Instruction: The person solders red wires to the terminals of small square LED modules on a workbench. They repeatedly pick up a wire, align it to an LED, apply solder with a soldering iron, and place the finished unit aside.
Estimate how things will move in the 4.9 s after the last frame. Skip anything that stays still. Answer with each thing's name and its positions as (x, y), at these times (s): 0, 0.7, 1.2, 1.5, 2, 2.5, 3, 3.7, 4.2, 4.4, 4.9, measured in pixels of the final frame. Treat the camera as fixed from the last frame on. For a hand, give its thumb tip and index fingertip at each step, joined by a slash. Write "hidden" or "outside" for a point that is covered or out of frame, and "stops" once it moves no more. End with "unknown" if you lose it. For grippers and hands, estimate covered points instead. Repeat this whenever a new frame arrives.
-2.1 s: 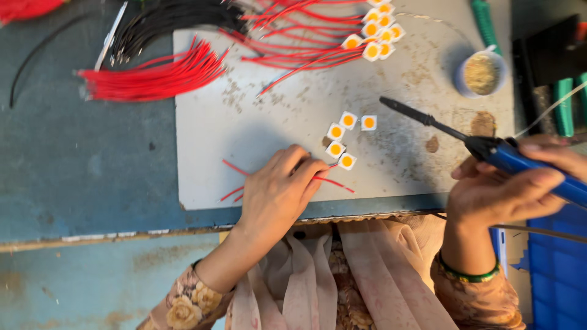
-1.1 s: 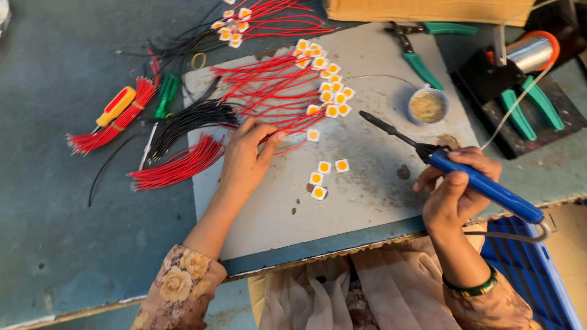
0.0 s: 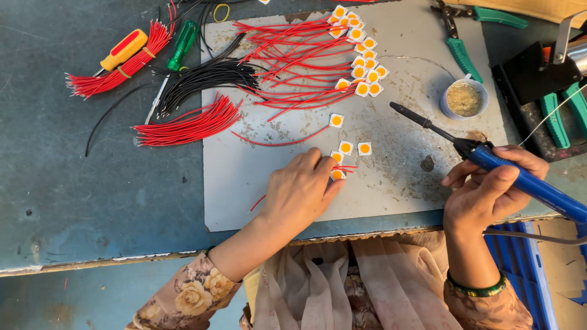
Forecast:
blue soldering iron: (482, 156) (485, 157) (495, 161) (492, 172) (473, 200) (444, 224) (434, 220) (428, 217) (413, 219) (423, 220) (417, 218)
square LED module: (337, 174) (346, 193) stops
red wire: hidden hidden hidden hidden (333, 210) (337, 205) (341, 204) (343, 204) stops
left hand: (341, 185)/(329, 169) (341, 200)/(335, 181) (323, 201)/(323, 185) (318, 204)/(318, 197) (329, 218)/(332, 206) (336, 215)/(333, 203) stops
right hand: (511, 175)/(503, 158) (518, 178)/(508, 160) (548, 186)/(526, 163) (544, 198)/(522, 177) (517, 220)/(508, 195) (481, 242)/(486, 217) (465, 240)/(479, 213) (456, 233)/(459, 204) (428, 236)/(442, 207) (448, 235)/(462, 206) (444, 237)/(454, 204)

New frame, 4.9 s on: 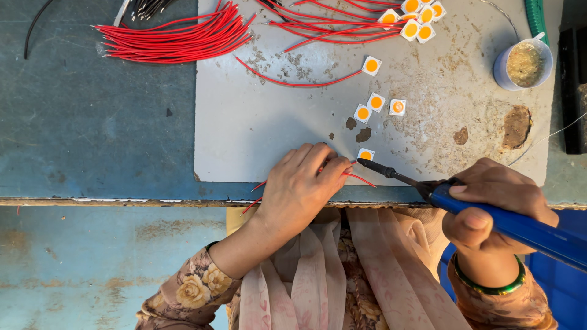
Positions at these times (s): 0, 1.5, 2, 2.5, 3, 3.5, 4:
blue soldering iron: (440, 194) (521, 184) (531, 139) (534, 146) (529, 147) (517, 141) (509, 148)
square LED module: (365, 156) (365, 156) (373, 119) (394, 48) stops
square LED module: (362, 113) (362, 113) (362, 113) (362, 113) (362, 113) (360, 117) (342, 156)
red wire: (350, 165) (351, 163) (344, 124) (340, 49) (318, 54) stops
red wire: (353, 175) (351, 173) (324, 152) (295, 129) (264, 105) (271, 107) (255, 155)
left hand: (344, 175)/(343, 163) (345, 175)/(345, 164) (348, 131)/(339, 123) (358, 49)/(351, 30) (339, 113)/(344, 103) (351, 127)/(351, 106) (337, 170)/(332, 144)
right hand: (473, 220)/(481, 185) (583, 226)/(559, 187) outside/(550, 144) (586, 172)/(551, 150) outside/(552, 150) (578, 161)/(543, 144) (570, 171)/(535, 150)

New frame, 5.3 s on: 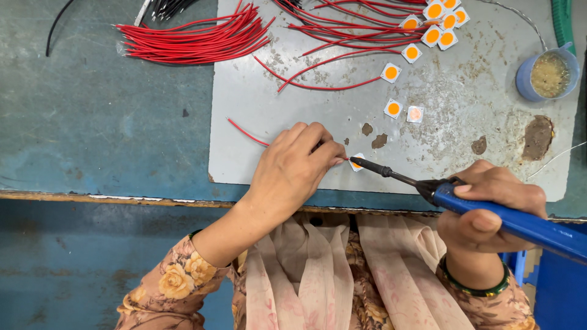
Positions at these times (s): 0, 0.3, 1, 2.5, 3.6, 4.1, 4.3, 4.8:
blue soldering iron: (443, 193) (434, 195) (443, 191) (538, 173) outside outside (574, 19) (562, 23)
right hand: (486, 219)/(486, 185) (466, 217)/(469, 182) (478, 220)/(490, 181) outside/(563, 180) outside outside outside outside

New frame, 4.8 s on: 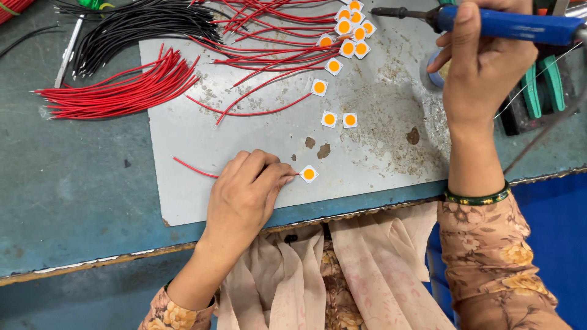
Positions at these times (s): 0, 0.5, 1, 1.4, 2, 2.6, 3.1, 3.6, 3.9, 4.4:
blue soldering iron: (449, 18) (553, 62) (514, 144) (427, 178) (405, 177) (401, 186) (378, 185) (506, 124) (517, 152) (515, 152)
red wire: (216, 177) (216, 177) (221, 176) (225, 174) (227, 173) (228, 173) (229, 171) (228, 171) stops
left hand: (288, 179)/(288, 173) (289, 179)/(287, 173) (292, 176)/(288, 168) (298, 174)/(290, 167) (299, 174)/(292, 166) (301, 173)/(293, 166) (302, 171)/(294, 163) (299, 172)/(293, 165) stops
right hand: (470, 14)/(468, 12) outside/(553, 70) (569, 150)/(525, 140) (477, 194)/(460, 165) (440, 189)/(443, 153) (435, 202)/(437, 169) (399, 199)/(414, 167) (572, 183)/(533, 178) (581, 167)/(530, 168) (573, 164)/(530, 172)

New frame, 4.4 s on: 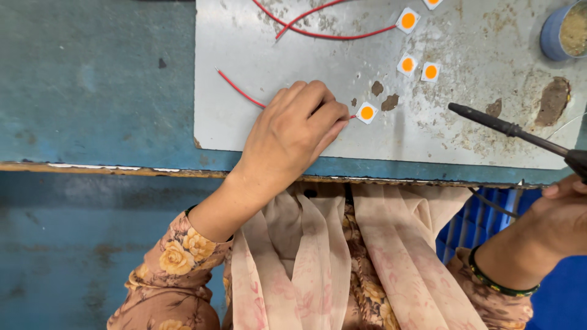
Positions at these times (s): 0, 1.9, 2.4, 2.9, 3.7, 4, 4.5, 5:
blue soldering iron: (574, 159) hidden hidden (525, 107) (549, 126) (549, 125) (555, 126) (535, 108)
square LED module: (407, 65) (407, 65) (407, 65) (407, 65) (407, 65) (395, 72) hidden hidden
square LED module: (430, 72) (430, 72) (430, 72) (430, 72) (430, 72) (430, 72) (430, 72) (420, 105)

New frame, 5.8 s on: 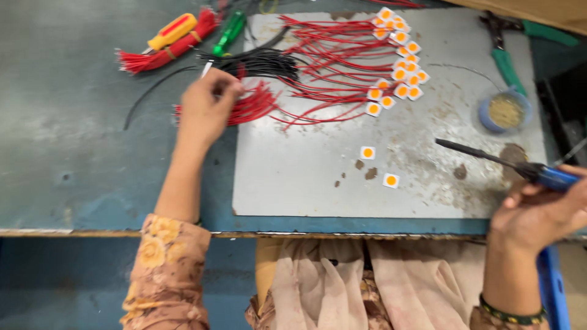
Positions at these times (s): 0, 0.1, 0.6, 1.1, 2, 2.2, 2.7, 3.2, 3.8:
blue soldering iron: (541, 175) (543, 177) (543, 179) (550, 183) (509, 221) (495, 216) (499, 214) (488, 211) (463, 213)
red wire: (238, 81) (223, 75) (311, 124) (332, 121) (303, 187) stops
left hand: (234, 84)/(233, 83) (214, 64)/(214, 67) (325, 129)/(323, 121) (329, 138)/(330, 131) (371, 198)/(368, 191) stops
right hand: outside/(558, 175) outside/(557, 182) outside/(553, 190) outside/(561, 189) (582, 233)/(557, 225) (561, 227)/(536, 216) (564, 224)/(538, 212) (544, 216)/(527, 206) (493, 215)/(490, 202)

